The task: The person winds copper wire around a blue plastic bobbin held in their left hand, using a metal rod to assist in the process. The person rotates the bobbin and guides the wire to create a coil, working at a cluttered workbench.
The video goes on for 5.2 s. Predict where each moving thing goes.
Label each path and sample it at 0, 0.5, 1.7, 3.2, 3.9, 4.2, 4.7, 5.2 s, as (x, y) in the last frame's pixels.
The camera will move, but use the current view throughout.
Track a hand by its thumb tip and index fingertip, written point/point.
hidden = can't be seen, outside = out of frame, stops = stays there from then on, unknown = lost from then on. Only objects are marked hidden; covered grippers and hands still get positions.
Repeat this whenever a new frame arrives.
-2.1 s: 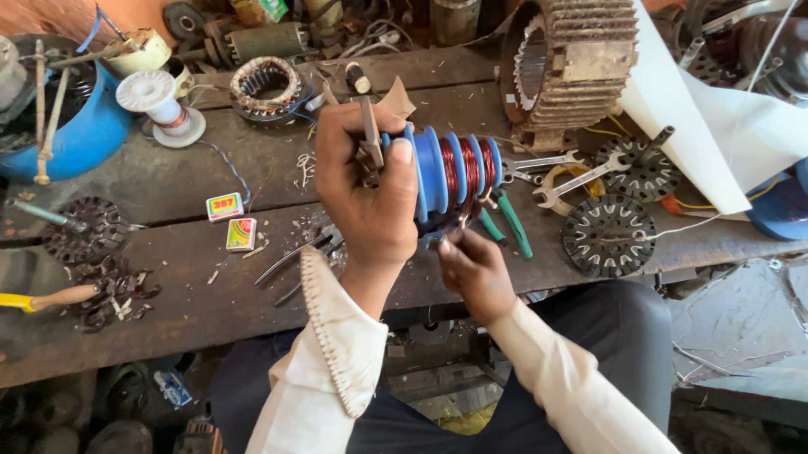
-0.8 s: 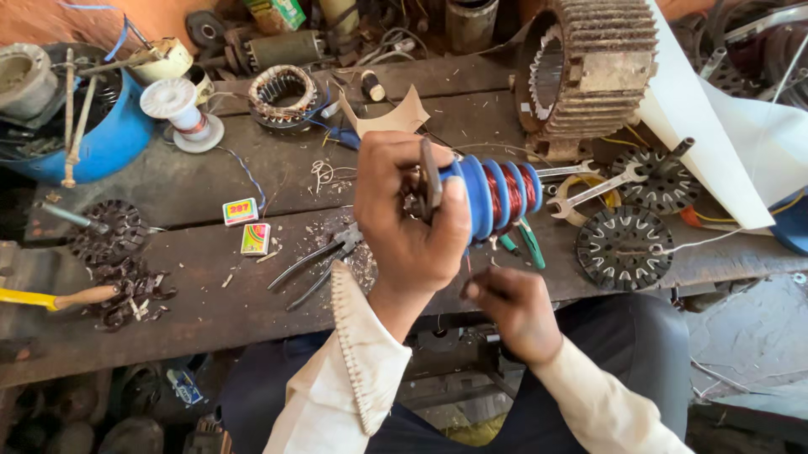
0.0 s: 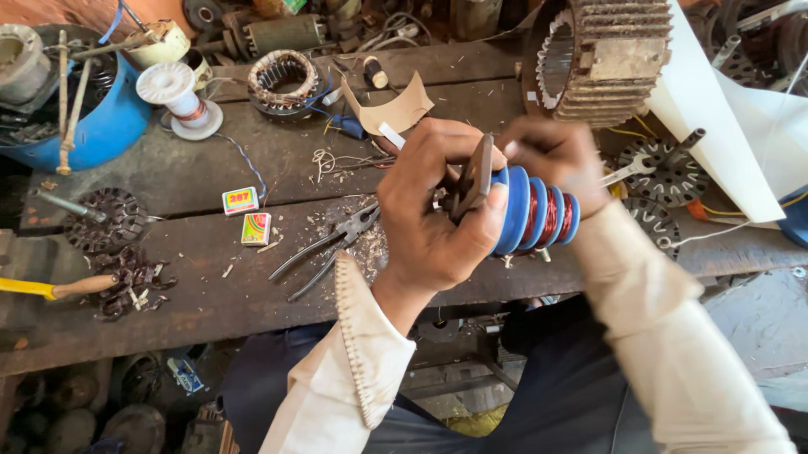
blue stepped bobbin with copper coils and metal handle: (520, 211) (468, 178) (501, 186) (491, 188) (516, 209) (489, 181) (484, 179) (517, 212)
thin copper wire strand: (505, 156) (466, 279) (468, 272) (497, 313) (477, 252) (472, 237) (530, 260) hidden
left hand: (497, 184)/(484, 166) (434, 152)/(419, 145) (480, 167)/(458, 152) (462, 167)/(444, 154) (490, 187)/(473, 170) (463, 152)/(447, 143) (460, 150)/(445, 140) (493, 185)/(479, 170)
right hand: (502, 149)/(495, 152) (493, 304)/(483, 297) (482, 285)/(475, 286) (520, 342)/(509, 328) (480, 189)/(473, 174) (472, 229)/(477, 196) (565, 264)/(556, 254) (460, 187)/(454, 173)

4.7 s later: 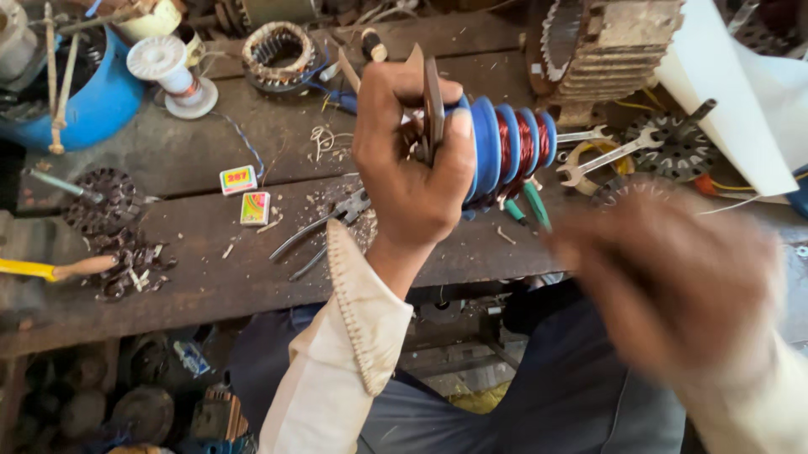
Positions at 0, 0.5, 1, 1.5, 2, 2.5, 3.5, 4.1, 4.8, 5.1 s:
blue stepped bobbin with copper coils and metal handle: (490, 149) (525, 184) (544, 183) (507, 140) (507, 133) (508, 139) (526, 175) (508, 150) (538, 175) (515, 172)
thin copper wire strand: (538, 236) hidden hidden hidden (486, 254) (508, 265) hidden (490, 257) (480, 242) (476, 236)
left hand: (464, 117)/(448, 106) (500, 154)/(484, 138) (519, 154)/(500, 133) (480, 97)/(461, 94) (483, 95)/(456, 96) (483, 101)/(464, 99) (500, 139)/(493, 123) (484, 111)/(463, 102) (512, 145)/(503, 124) (490, 136)/(476, 122)
right hand: (576, 240)/(567, 229) (465, 163)/(459, 149) (491, 211)/(491, 197) (478, 201)/(477, 188) (503, 267)/(495, 258) (520, 297)/(518, 274) (509, 165)/(504, 148) (499, 272)/(502, 269) (502, 155)/(503, 151) (477, 186)/(470, 161)

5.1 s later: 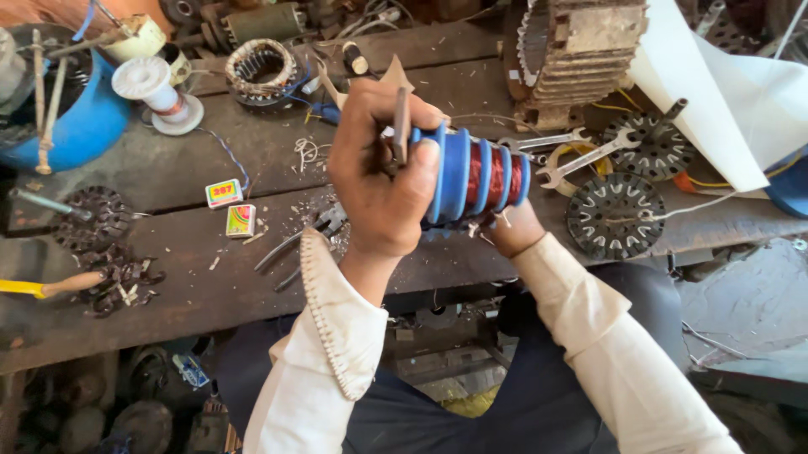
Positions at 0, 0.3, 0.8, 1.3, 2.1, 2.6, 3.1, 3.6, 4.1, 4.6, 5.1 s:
blue stepped bobbin with copper coils and metal handle: (463, 175) (444, 155) (470, 174) (457, 170) (458, 160) (490, 180) (476, 179) (448, 139) (458, 151) (502, 175) (490, 168)
thin copper wire strand: (450, 239) (447, 234) (486, 148) (490, 198) (495, 269) (484, 133) (462, 183) (445, 219) (503, 252) (499, 125) (469, 175)
left hand: (434, 143)/(426, 130) (410, 123)/(399, 118) (447, 150)/(432, 134) (425, 143)/(420, 122) (432, 130)/(419, 119) (463, 155)/(453, 137) (453, 148)/(442, 130) (417, 102)/(406, 95) (430, 118)/(418, 106) (477, 151)/(469, 131) (466, 142)/(453, 122)
right hand: (455, 191)/(446, 166) (461, 245)/(458, 242) (505, 141)/(506, 133) (461, 157)/(458, 162) (513, 280)/(516, 275) (490, 120)/(488, 125) (465, 168)/(454, 158) (453, 225)/(453, 232) (528, 258)/(527, 252) (506, 118)/(500, 119) (427, 167)/(420, 151)

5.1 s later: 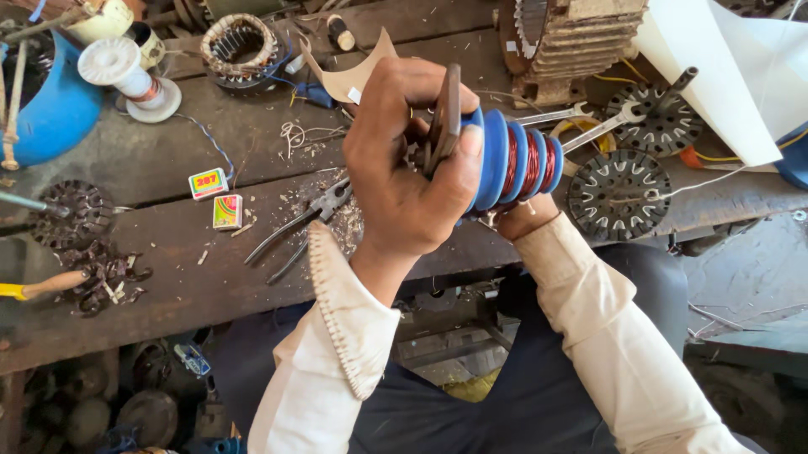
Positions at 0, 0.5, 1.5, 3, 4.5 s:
blue stepped bobbin with copper coils and metal handle: (500, 159) (445, 120) (484, 153) (498, 161) (474, 150)
thin copper wire strand: (471, 162) (446, 201) (480, 105) hidden (485, 96)
left hand: (473, 129)/(457, 105) (400, 73)/(391, 69) (448, 125)/(439, 106) (467, 129)/(455, 108) (443, 117)/(426, 100)
right hand: (424, 154)/(417, 135) (457, 194)/(457, 199) (485, 102)/(480, 105) (468, 139)/(465, 135) (494, 85)/(500, 80)

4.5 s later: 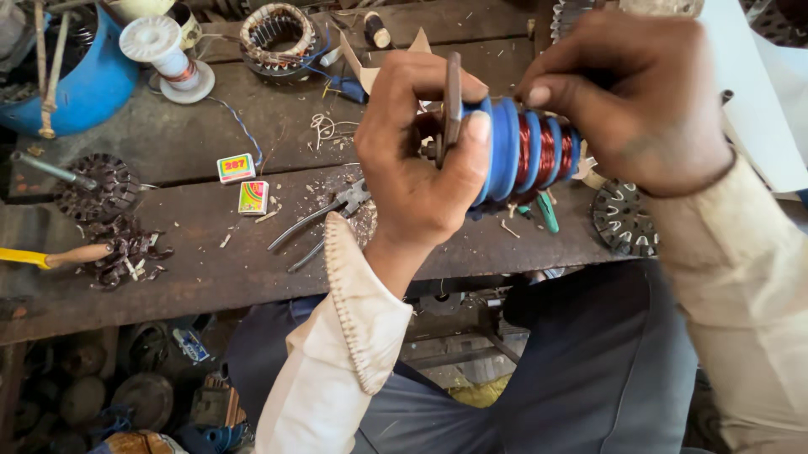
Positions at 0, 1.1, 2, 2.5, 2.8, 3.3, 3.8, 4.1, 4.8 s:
blue stepped bobbin with copper coils and metal handle: (513, 151) (537, 166) (494, 135) (550, 181) (549, 179) (520, 153) (524, 151) (541, 164) (514, 138)
thin copper wire strand: (519, 101) hidden (487, 267) (531, 111) (505, 163) (478, 219) (543, 191) (525, 112) (489, 240)
left hand: (486, 117)/(468, 100) (510, 138)/(491, 111) (456, 107)/(440, 87) (521, 150)/(511, 124) (524, 146)/(514, 121) (494, 114)/(476, 101) (497, 125)/(477, 100) (512, 132)/(496, 110) (478, 106)/(460, 93)
right hand: (529, 91)/(535, 86) (588, 156)/(584, 139) (506, 283)/(505, 275) (549, 94)/(545, 93) (456, 173)/(452, 142) (488, 198)/(485, 208) (576, 195)/(583, 188) (534, 104)/(528, 99) (511, 266)/(506, 257)

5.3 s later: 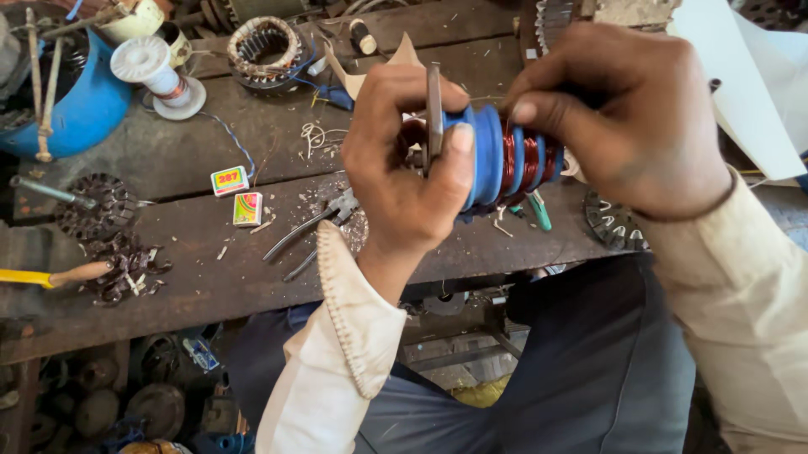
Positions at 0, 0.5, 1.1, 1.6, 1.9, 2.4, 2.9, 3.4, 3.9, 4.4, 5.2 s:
blue stepped bobbin with copper coils and metal handle: (495, 155) (492, 157) (509, 173) (509, 166) (485, 149) (511, 169) (484, 158) (491, 168) (496, 164) (473, 153) (463, 117)
thin copper wire strand: (505, 112) (469, 220) (471, 232) (474, 244) (475, 252) (506, 116) (467, 220) (475, 220) (487, 220) (504, 220) (462, 264)
left hand: (471, 127)/(453, 109) (457, 125)/(444, 108) (477, 146)/(459, 127) (479, 138)/(463, 123) (453, 122)/(434, 105) (482, 143)/(469, 116) (442, 128)/(429, 112) (467, 138)/(449, 121) (466, 133)/(447, 118) (437, 128)/(422, 114) (459, 78)/(415, 70)
right hand: (516, 110)/(519, 99) (492, 177)/(483, 168) (567, 146)/(560, 142) (492, 151)/(481, 155) (486, 266)/(486, 261) (527, 103)/(521, 96) (477, 194)/(468, 195) (531, 155)/(540, 141) (455, 180)/(450, 153) (544, 230)/(543, 224) (485, 304)/(481, 293)

